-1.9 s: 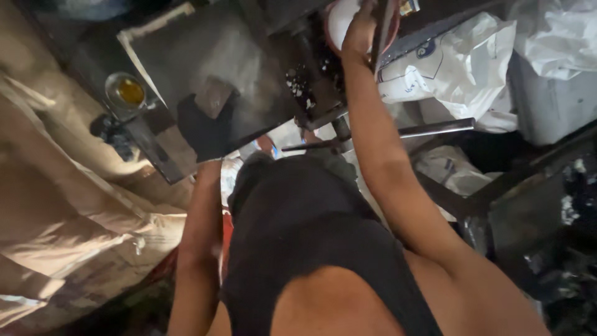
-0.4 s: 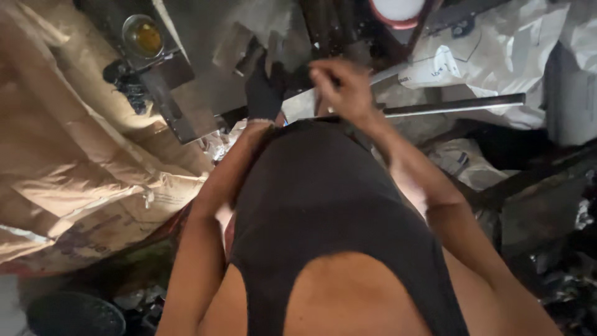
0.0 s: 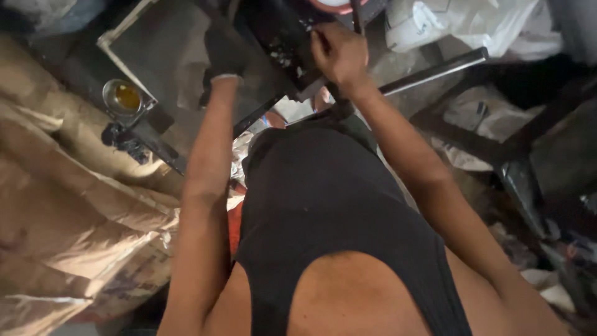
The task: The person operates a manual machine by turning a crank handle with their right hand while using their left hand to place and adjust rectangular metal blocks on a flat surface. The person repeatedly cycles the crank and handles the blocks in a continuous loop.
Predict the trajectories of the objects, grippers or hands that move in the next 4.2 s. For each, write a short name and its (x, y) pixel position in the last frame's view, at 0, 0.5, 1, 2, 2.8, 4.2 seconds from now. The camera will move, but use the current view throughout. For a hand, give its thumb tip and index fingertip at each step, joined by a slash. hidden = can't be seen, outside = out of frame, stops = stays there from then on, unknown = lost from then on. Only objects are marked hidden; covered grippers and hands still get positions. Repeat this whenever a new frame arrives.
rectangular metal mold block with pins: (193, 84) (199, 79) (210, 93) (238, 76) (233, 68) hidden
left hand: (238, 27)/(227, 9) (206, 46)/(178, 18) (227, 106)/(189, 81) (250, 78)/(225, 49) (241, 81)/(217, 42) (190, 74)/(176, 69)
right hand: (314, 33)/(316, 26) (317, 35)/(317, 27) (315, 29)/(318, 25) (319, 32)/(320, 23) (310, 30)/(311, 25) (235, 82)/(237, 81)

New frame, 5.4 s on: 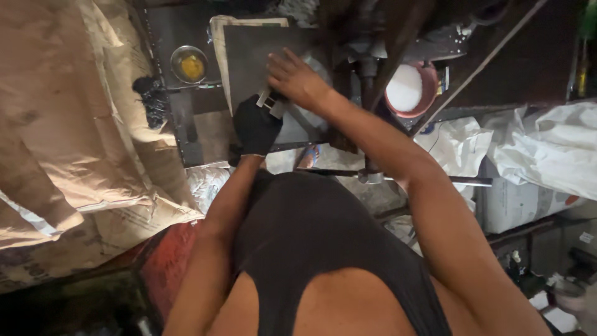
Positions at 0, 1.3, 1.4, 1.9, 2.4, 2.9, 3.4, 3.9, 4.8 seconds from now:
rectangular metal mold block with pins: (271, 103) (262, 92) (262, 92) (270, 93) (290, 85) hidden hidden hidden hidden
flat metal mold plate: hidden (318, 80) (305, 93) (287, 102) (298, 82) hidden hidden hidden hidden
left hand: (278, 110)/(264, 98) (315, 94)/(308, 83) (302, 113)/(294, 98) (257, 105)/(252, 91) (293, 104)/(276, 75) (343, 63)/(324, 53) (355, 57)/(342, 42) (289, 91)/(290, 88) (318, 185)/(311, 173)
right hand: (285, 87)/(273, 80) (359, 129)/(359, 128) (338, 137)/(336, 130) (280, 106)/(296, 88) (362, 127)/(360, 122) (384, 116)/(387, 115) (386, 116)/(388, 118) (401, 151)/(403, 154) (462, 175)/(448, 165)

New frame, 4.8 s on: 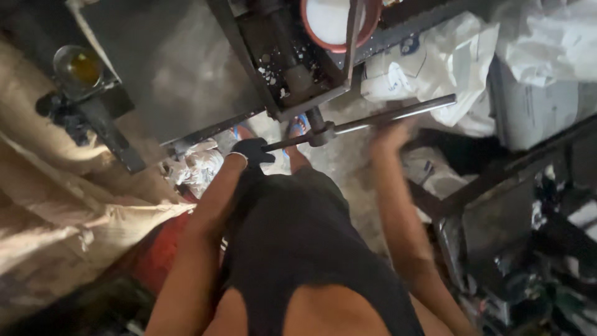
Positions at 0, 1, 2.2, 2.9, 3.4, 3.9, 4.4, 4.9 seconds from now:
long steel crank handle: (347, 127) (343, 122) (368, 124) (368, 124) (368, 124) (348, 127) (367, 115) (339, 123)
left hand: (273, 161)/(265, 149) (278, 96)/(276, 86) (286, 58)/(293, 65) (283, 60)/(291, 64) (263, 93)/(253, 85) (272, 158)/(259, 156) (281, 146)/(275, 150) (277, 136)/(272, 130)
right hand: (413, 110)/(398, 102) (448, 44)/(453, 50) outside outside unknown

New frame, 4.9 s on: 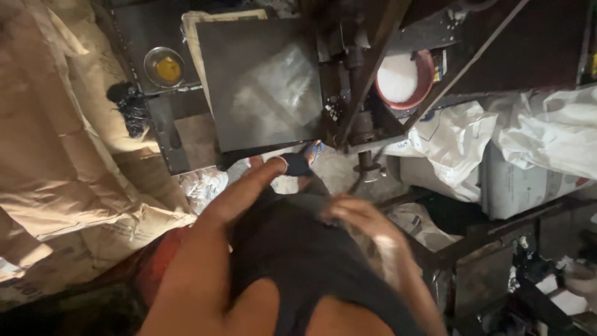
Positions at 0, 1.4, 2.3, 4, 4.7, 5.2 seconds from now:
long steel crank handle: (369, 174) (385, 183) stops
rectangular metal mold block with pins: hidden hidden (251, 100) (250, 97) (268, 119) (270, 88)
left hand: (313, 174)/(307, 167) (320, 60)/(310, 40) (236, 125)/(232, 115) (253, 79)/(273, 64) (275, 122)/(264, 93) (279, 141)/(267, 92)
right hand: (342, 212)/(332, 211) (375, 52)/(368, 53) (279, 134)/(296, 102) (355, 118)/(359, 117) (367, 124)/(369, 122) (371, 123)/(374, 120)

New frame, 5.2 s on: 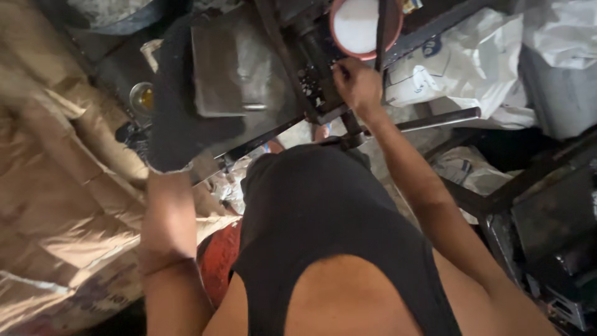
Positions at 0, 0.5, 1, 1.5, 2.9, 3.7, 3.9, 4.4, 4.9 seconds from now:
rectangular metal mold block with pins: (222, 71) (260, 96) (242, 93) (226, 94) (217, 93) (213, 87) (208, 90) stops
left hand: (247, 119)/(218, 76) (269, 105)/(253, 63) (243, 109)/(231, 73) (194, 75)/(199, 75) (223, 120)/(187, 100) (225, 114)/(213, 113) (259, 99)/(250, 91) (262, 27)/(259, 20) (232, 120)/(219, 108)
right hand: (334, 67)/(338, 62) (336, 68)/(339, 64) (330, 78)/(330, 72) (224, 99)/(231, 99) (174, 22)/(171, 17) (218, 108)/(209, 100) (276, 86)/(281, 87) (311, 61)/(318, 63) (242, 114)/(243, 88)

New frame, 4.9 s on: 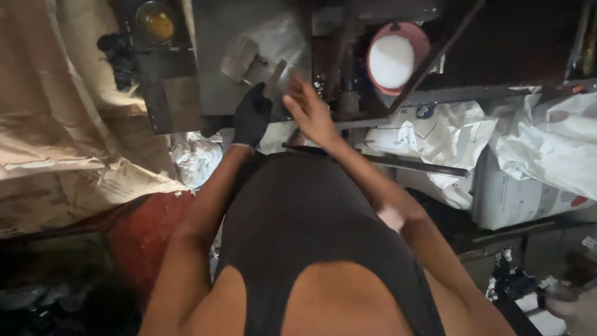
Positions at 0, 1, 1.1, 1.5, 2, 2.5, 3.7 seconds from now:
long steel crank handle: (375, 160) (375, 160) (375, 160) (375, 160) (375, 160) (356, 145) (382, 170)
rectangular metal mold block with pins: (241, 60) (296, 41) (306, 34) hidden hidden hidden hidden
flat metal mold plate: (276, 77) (300, 38) (311, 31) hidden hidden hidden hidden
left hand: (266, 101)/(258, 83) (290, 63)/(277, 32) (305, 54)/(293, 29) (331, 30)/(317, 12) (342, 28)/(333, 11) (230, 80)/(235, 77) (307, 168)/(300, 162)
right hand: (288, 101)/(297, 78) (367, 93)/(368, 88) (372, 87)/(374, 85) (374, 83)/(377, 84) (372, 78)/(374, 85) (362, 145)/(368, 140) (513, 141)/(498, 150)

